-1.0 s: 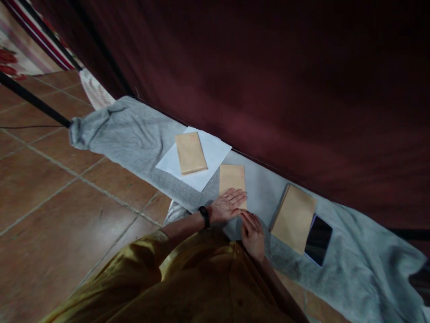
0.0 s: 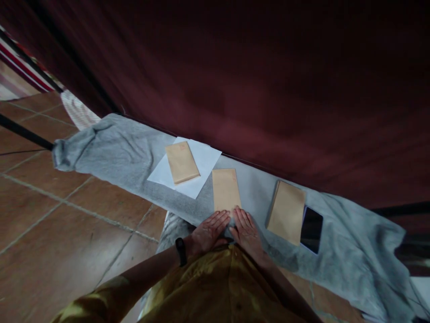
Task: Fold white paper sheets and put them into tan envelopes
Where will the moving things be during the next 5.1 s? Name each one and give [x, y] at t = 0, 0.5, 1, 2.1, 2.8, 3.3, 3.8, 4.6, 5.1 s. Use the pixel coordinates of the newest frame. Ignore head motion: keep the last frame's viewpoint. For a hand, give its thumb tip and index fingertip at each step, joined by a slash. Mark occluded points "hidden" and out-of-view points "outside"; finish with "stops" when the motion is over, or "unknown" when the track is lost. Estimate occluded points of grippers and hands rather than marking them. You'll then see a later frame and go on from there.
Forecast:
tan envelope: [226, 192] [227, 191] [227, 191] [226, 190] [262, 184] [288, 208] [287, 211] stops
white paper sheet: hidden hidden hidden hidden hidden hidden hidden [199, 170] [215, 185]
left hand: [228, 244]/[230, 220] [226, 245]/[229, 221] [227, 247]/[229, 221] [220, 218]/[228, 215] [232, 222]/[239, 214] [216, 215]/[222, 209] [197, 199]/[197, 191] [196, 198]/[202, 197] [212, 207]/[214, 199]
right hand: [232, 228]/[233, 212] [224, 207]/[224, 195] [223, 184]/[229, 174] [243, 223]/[238, 219] [269, 209]/[260, 213] [289, 226]/[283, 230] [280, 237]/[277, 231] [228, 217]/[228, 218] [227, 198]/[227, 197]

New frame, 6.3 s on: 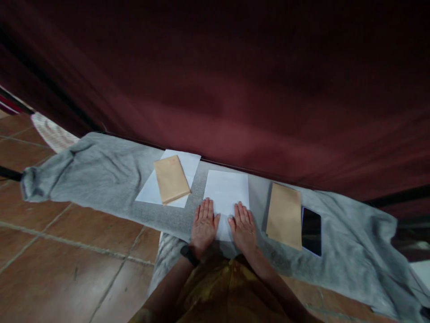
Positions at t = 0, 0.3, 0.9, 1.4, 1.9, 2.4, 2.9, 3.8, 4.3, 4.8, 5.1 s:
left hand: [217, 217]/[214, 201] [210, 217]/[203, 202] [224, 188]/[223, 179] [218, 183]/[214, 174] [218, 183]/[213, 174] [230, 224]/[229, 210] [221, 226]/[222, 211] [234, 198]/[232, 187] [220, 196]/[217, 185] [215, 228]/[210, 213] [219, 235]/[219, 220]
right hand: [232, 220]/[236, 206] [239, 220]/[248, 207] [227, 186]/[229, 178] [238, 182]/[245, 175] [229, 207]/[237, 195] [234, 209]/[243, 196] [231, 230]/[234, 214] [233, 232]/[241, 215] [234, 218]/[237, 203] [236, 224]/[241, 209] [230, 235]/[231, 219]

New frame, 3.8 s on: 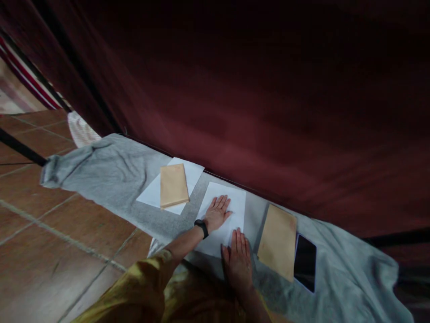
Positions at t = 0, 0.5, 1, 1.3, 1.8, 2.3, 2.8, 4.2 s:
left hand: [231, 213]/[230, 202] [217, 209]/[215, 197] [207, 241]/[205, 224] [210, 249]/[212, 233] [199, 222]/[198, 212] [218, 212]/[218, 200] [215, 210]/[214, 198] [207, 226]/[204, 212]
right hand: [224, 248]/[235, 231] [227, 233]/[232, 219] [228, 240]/[235, 226] [221, 251]/[224, 234] [232, 248]/[235, 233] [223, 211]/[225, 202] [219, 202]/[221, 193] [222, 225]/[228, 212]

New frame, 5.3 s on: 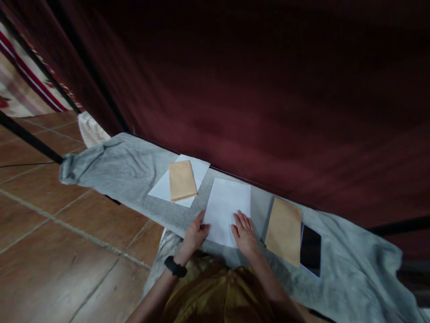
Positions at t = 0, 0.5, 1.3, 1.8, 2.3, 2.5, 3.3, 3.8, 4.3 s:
white paper sheet: [228, 211] [221, 223] [227, 210] [230, 206] [231, 212] [227, 211] stops
left hand: [209, 226]/[207, 211] [199, 240]/[200, 224] [202, 218]/[198, 206] [202, 210]/[202, 212] [209, 202]/[207, 200] [210, 203]/[210, 202] [229, 202]/[226, 192] [219, 209]/[218, 197] [222, 213]/[221, 199]
right hand: [234, 226]/[234, 215] [245, 245]/[242, 225] [244, 228]/[242, 230] [249, 221]/[248, 222] [255, 198]/[252, 199] [248, 203]/[248, 198] [230, 215]/[232, 204] [230, 208]/[231, 200] [234, 193]/[237, 186]

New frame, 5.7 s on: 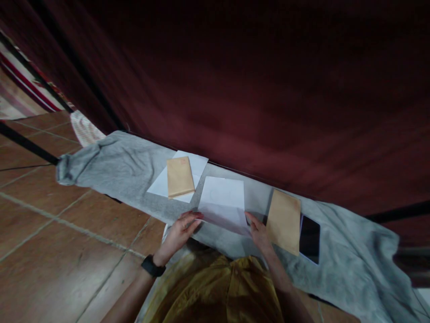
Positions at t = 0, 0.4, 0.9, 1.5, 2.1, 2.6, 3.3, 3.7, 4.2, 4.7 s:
left hand: [199, 221]/[203, 220] [200, 198]/[199, 197] [197, 210]/[197, 198] [216, 207]/[217, 195] [214, 202]/[207, 191] [213, 201]/[209, 190] [216, 202]/[209, 191] [210, 206]/[206, 194] [209, 208]/[203, 196] [214, 213]/[210, 200]
right hand: [252, 223]/[244, 214] [241, 214]/[238, 214] [238, 210]/[240, 210] [218, 204]/[219, 194] [231, 196]/[237, 188] [222, 201]/[224, 191] [223, 201]/[225, 191] [214, 202]/[216, 192] [229, 203]/[234, 193] [229, 204]/[232, 194]

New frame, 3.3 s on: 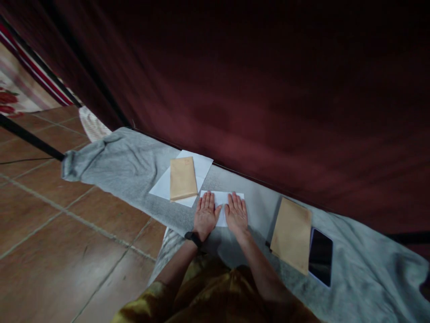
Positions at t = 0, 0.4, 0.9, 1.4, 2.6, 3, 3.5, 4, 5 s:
white paper sheet: [222, 209] [222, 209] [222, 209] [222, 208] [224, 211] [233, 208] stops
left hand: [219, 207]/[213, 195] [214, 211]/[210, 198] [212, 214]/[206, 200] [217, 219]/[214, 205] [217, 224]/[215, 208] [213, 217]/[213, 203] [229, 224]/[229, 210] [225, 210]/[222, 196] [229, 201]/[227, 189]
right hand: [227, 207]/[230, 196] [218, 207]/[220, 196] [233, 209]/[239, 198] [233, 210]/[237, 200] [236, 199]/[235, 199] [246, 216]/[243, 219] [245, 214]/[243, 211] [237, 204]/[240, 194] [231, 213]/[236, 202]

